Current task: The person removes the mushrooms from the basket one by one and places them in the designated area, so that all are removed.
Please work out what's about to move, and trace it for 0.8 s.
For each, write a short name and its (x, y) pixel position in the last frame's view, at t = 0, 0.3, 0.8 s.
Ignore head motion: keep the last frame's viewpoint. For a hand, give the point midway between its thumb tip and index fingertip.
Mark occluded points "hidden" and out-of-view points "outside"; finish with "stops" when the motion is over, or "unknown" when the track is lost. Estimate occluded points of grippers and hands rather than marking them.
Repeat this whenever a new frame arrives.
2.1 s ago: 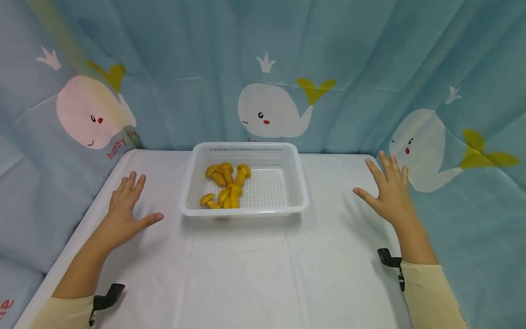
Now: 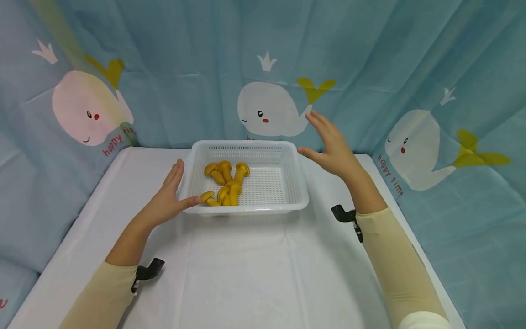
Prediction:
right hand: (297, 133) (277, 125) (249, 120)

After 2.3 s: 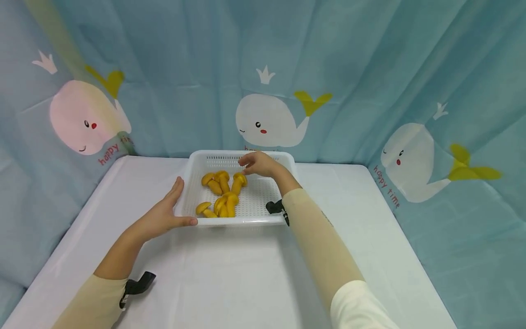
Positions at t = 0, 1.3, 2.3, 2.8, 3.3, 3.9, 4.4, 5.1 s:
yellow mushroom: (238, 183) (239, 182) (240, 172) (246, 167) (258, 171) (266, 176) (274, 180) (286, 194)
right hand: (233, 167) (235, 177) (233, 164) (239, 156) (253, 160) (261, 166) (270, 170) (284, 184)

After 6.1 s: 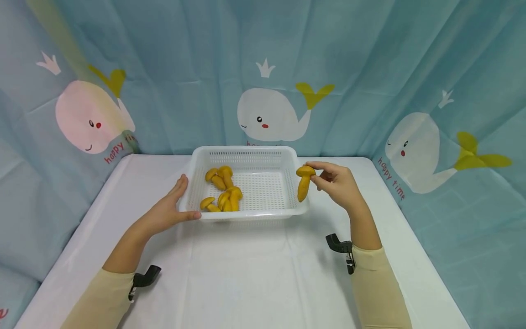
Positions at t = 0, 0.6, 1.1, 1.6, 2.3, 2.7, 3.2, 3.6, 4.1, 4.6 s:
yellow mushroom: (305, 182) (317, 181) (321, 180) (321, 180) (315, 178) (312, 180) stops
right hand: (304, 172) (315, 170) (319, 170) (318, 170) (310, 169) (307, 171) (309, 167) (304, 152) (286, 134) (254, 136)

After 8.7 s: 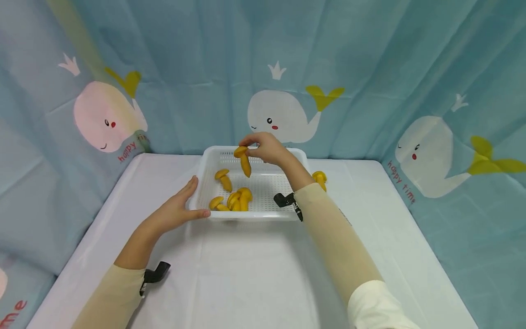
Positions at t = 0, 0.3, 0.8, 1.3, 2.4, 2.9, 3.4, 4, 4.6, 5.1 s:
yellow mushroom: (244, 160) (252, 164) (273, 170) (299, 178) (330, 177) (342, 173) (343, 176) (341, 181) stops
right hand: (235, 150) (245, 152) (269, 160) (298, 168) (330, 167) (342, 162) (341, 166) (338, 172) stops

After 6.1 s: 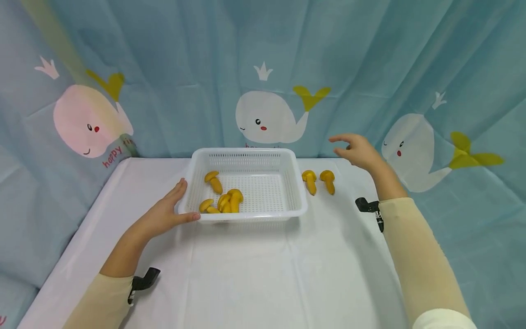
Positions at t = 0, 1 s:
right hand: (328, 144) (249, 129)

